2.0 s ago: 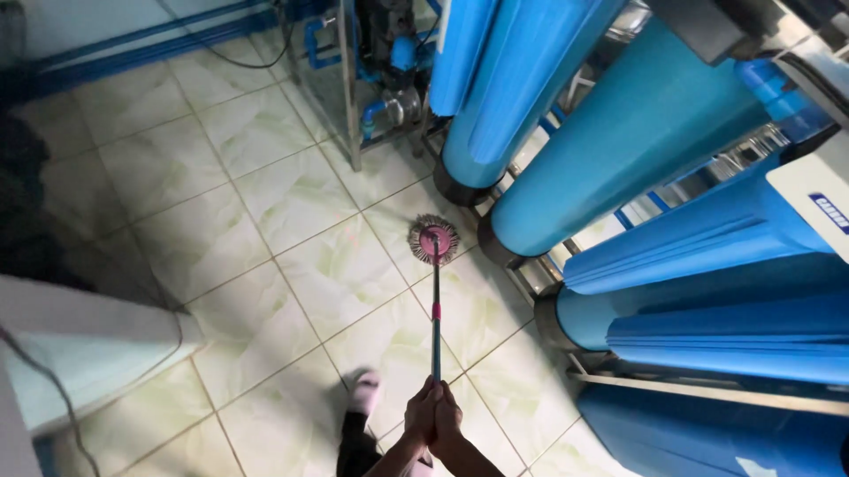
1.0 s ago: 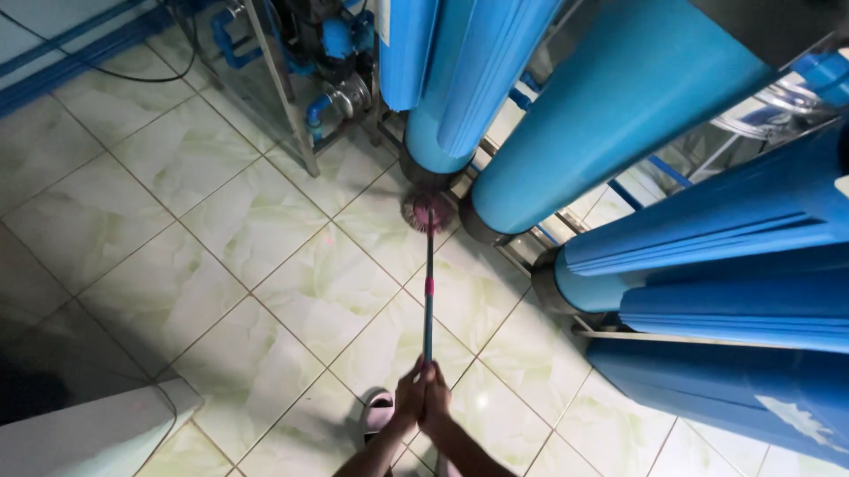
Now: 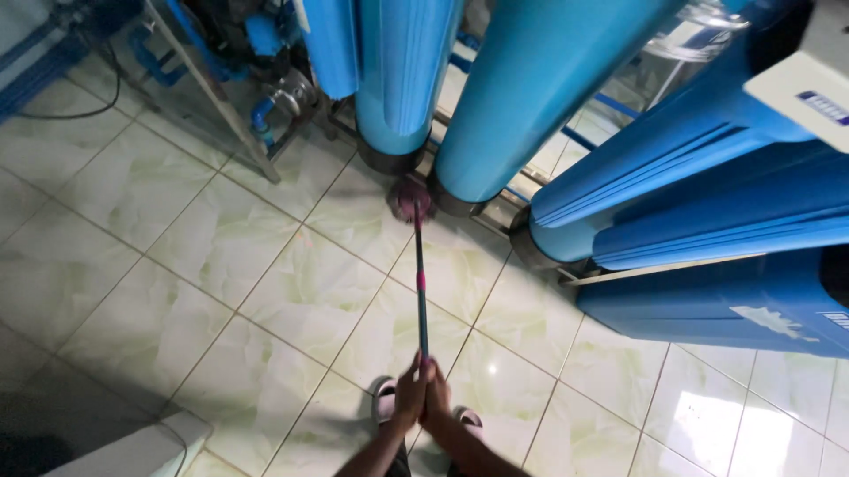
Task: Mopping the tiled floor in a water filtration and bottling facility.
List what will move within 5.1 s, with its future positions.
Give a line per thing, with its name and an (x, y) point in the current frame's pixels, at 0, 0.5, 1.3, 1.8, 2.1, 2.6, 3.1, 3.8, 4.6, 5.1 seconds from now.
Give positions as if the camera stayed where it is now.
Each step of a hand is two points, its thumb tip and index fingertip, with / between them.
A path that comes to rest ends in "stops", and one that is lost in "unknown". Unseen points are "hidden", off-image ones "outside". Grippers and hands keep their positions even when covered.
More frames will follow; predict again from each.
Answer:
spin mop with round pink head: (421, 281) (430, 279) (456, 337) (485, 393) (513, 358) (556, 316) (567, 331) (568, 344) (613, 417) (641, 418)
left hand: (431, 365)/(420, 354) (435, 360)/(425, 349) (461, 423)/(445, 402) outside/(461, 460) (499, 434)/(486, 411) (530, 387)/(522, 365) (547, 395)/(537, 375) (551, 409)/(539, 390) outside/(577, 465) outside/(610, 467)
right hand: (433, 364)/(426, 358) (435, 359)/(430, 351) (454, 415)/(448, 406) outside/(465, 471) (489, 427)/(486, 419) (524, 383)/(522, 378) (536, 393)/(535, 385) (545, 406)/(541, 397) outside/(572, 476) outside/(609, 474)

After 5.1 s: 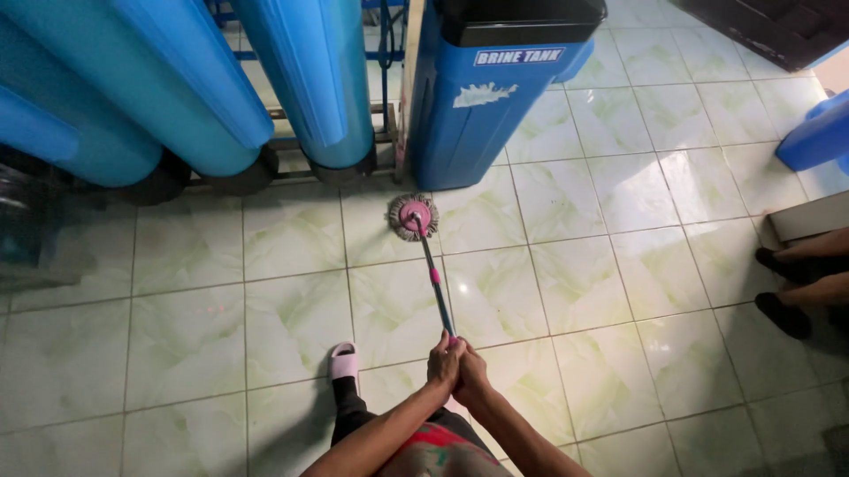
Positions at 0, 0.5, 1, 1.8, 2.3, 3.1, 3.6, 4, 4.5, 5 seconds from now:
spin mop with round pink head: (434, 276) (441, 239) (427, 243) (392, 349) (289, 361) outside outside outside outside outside
left hand: (462, 343)/(449, 330) (460, 297)/(450, 291) (455, 295)/(452, 294) (439, 390)/(426, 381) (350, 385)/(337, 380) outside outside outside outside outside
right hand: (454, 344)/(449, 338) (457, 302)/(456, 297) (461, 304)/(450, 293) (445, 401)/(433, 391) (356, 393)/(345, 383) outside outside outside outside outside

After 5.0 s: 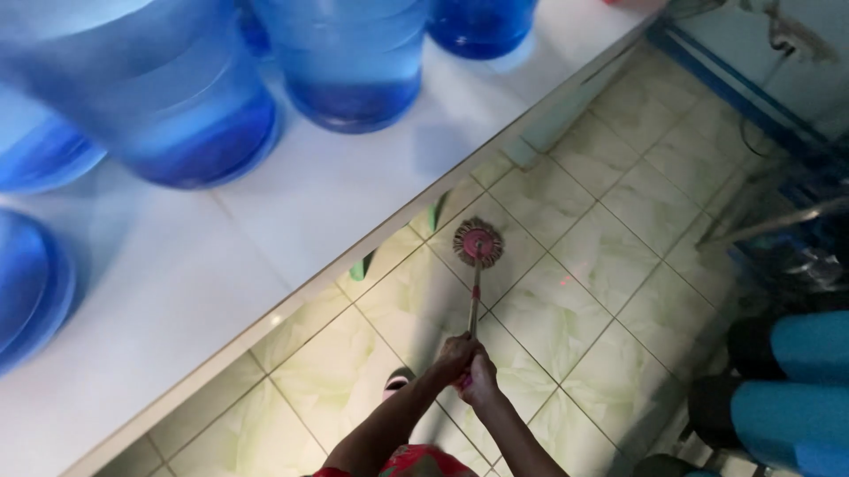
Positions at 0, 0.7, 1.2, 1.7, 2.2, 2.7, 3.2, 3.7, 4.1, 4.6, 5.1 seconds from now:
spin mop with round pink head: (475, 293) (506, 231) (536, 164) (520, 154) (507, 167) (482, 162) (556, 233) (604, 339) (612, 466) outside outside
left hand: (479, 343)/(479, 341) (517, 277)/(516, 284) (547, 212)/(538, 213) (542, 200)/(530, 201) (536, 217)/(526, 219) (500, 208)/(505, 215) (553, 282)/(554, 291) (568, 375)/(564, 395) outside outside outside
right hand: (475, 340)/(462, 350) (518, 280)/(504, 283) (554, 214)/(544, 213) (547, 199)/(536, 202) (552, 209)/(541, 209) (514, 203)/(506, 200) (556, 298)/(550, 292) (569, 393)/(568, 387) outside outside outside

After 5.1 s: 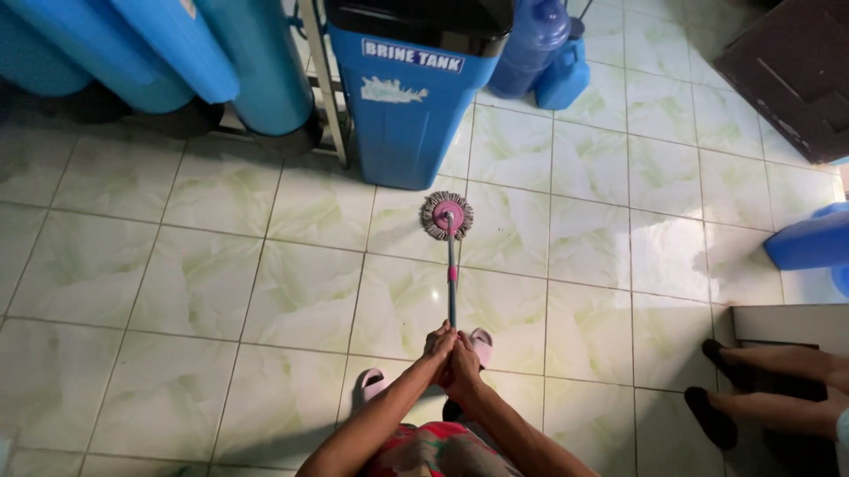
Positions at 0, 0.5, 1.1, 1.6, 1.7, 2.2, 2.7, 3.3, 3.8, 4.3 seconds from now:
spin mop with round pink head: (452, 274) (438, 254) (388, 228) (334, 209) (327, 214) (295, 204) (252, 153) (308, 133) (289, 131) (314, 113)
left hand: (453, 324)/(461, 332) (452, 302)/(457, 309) (411, 273)/(412, 275) (371, 255)/(376, 255) (371, 255)/(368, 253) (356, 225)/(351, 225) (303, 172)/(306, 169) (373, 139)/(371, 140) (351, 133)/(348, 127) (373, 101)/(367, 112)
right hand: (453, 335)/(449, 328) (457, 311)/(452, 303) (420, 281)/(415, 276) (380, 255)/(373, 252) (376, 250)/(370, 248) (356, 213)/(352, 216) (309, 162)/(302, 167) (372, 111)/(367, 119) (354, 113)/(349, 120) (382, 91)/(375, 99)

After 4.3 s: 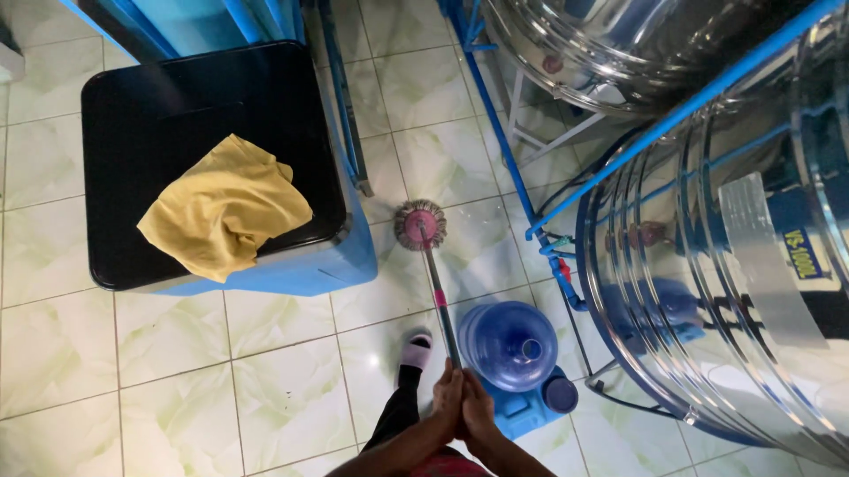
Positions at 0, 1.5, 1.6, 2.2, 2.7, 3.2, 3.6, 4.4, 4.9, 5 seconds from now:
spin mop with round pink head: (439, 298) (503, 236) (492, 259) (488, 297) (438, 343) (421, 344) (441, 297) (364, 367) (402, 415) (403, 417)
left hand: (457, 367)/(453, 356) (478, 278)/(479, 286) (455, 304)/(455, 316) (450, 332)/(455, 331) (372, 385)/(382, 380) (374, 376)/(374, 389) (395, 311)/(397, 312) (288, 332)/(298, 340) (340, 376)/(346, 386) (346, 376)/(353, 382)
right hand: (464, 379)/(459, 369) (484, 282)/(475, 282) (463, 311)/(458, 306) (457, 339)/(456, 333) (377, 391)/(377, 384) (374, 383)/(359, 375) (407, 321)/(391, 318) (302, 347)/(294, 328) (345, 391)/(339, 380) (357, 393)/(348, 385)

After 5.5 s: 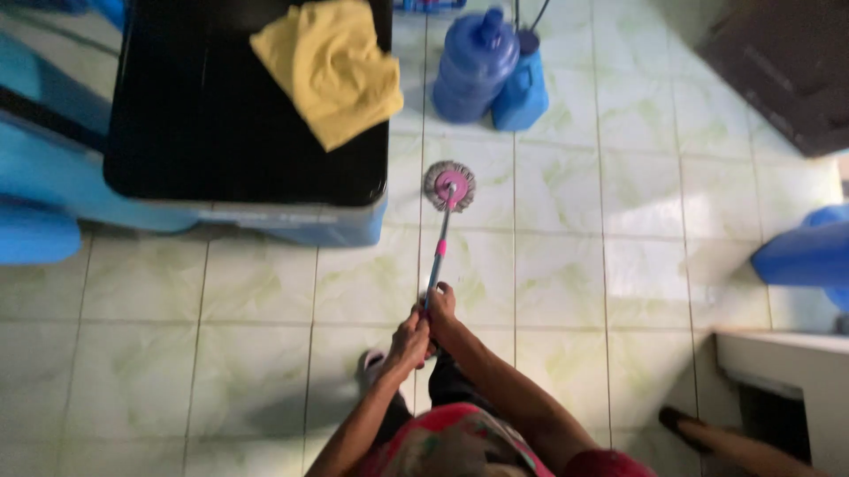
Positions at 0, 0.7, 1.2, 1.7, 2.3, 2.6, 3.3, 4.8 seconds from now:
spin mop with round pink head: (440, 248) (469, 179) (570, 168) (588, 180) (607, 138) (589, 86) (566, 71) outside
left hand: (426, 319)/(428, 310) (447, 219)/(450, 214) (561, 212)/(555, 211) (598, 223)/(590, 225) (640, 166)/(615, 174) (609, 105)/(592, 116) (576, 126)/(571, 132) (573, 18)/(563, 27)
right hand: (430, 297)/(436, 291) (450, 219)/(458, 217) (547, 216)/(546, 216) (574, 235)/(572, 225) (630, 196)/(618, 196) (610, 132)/(597, 134) (606, 118)/(594, 118) (577, 15)/(570, 8)

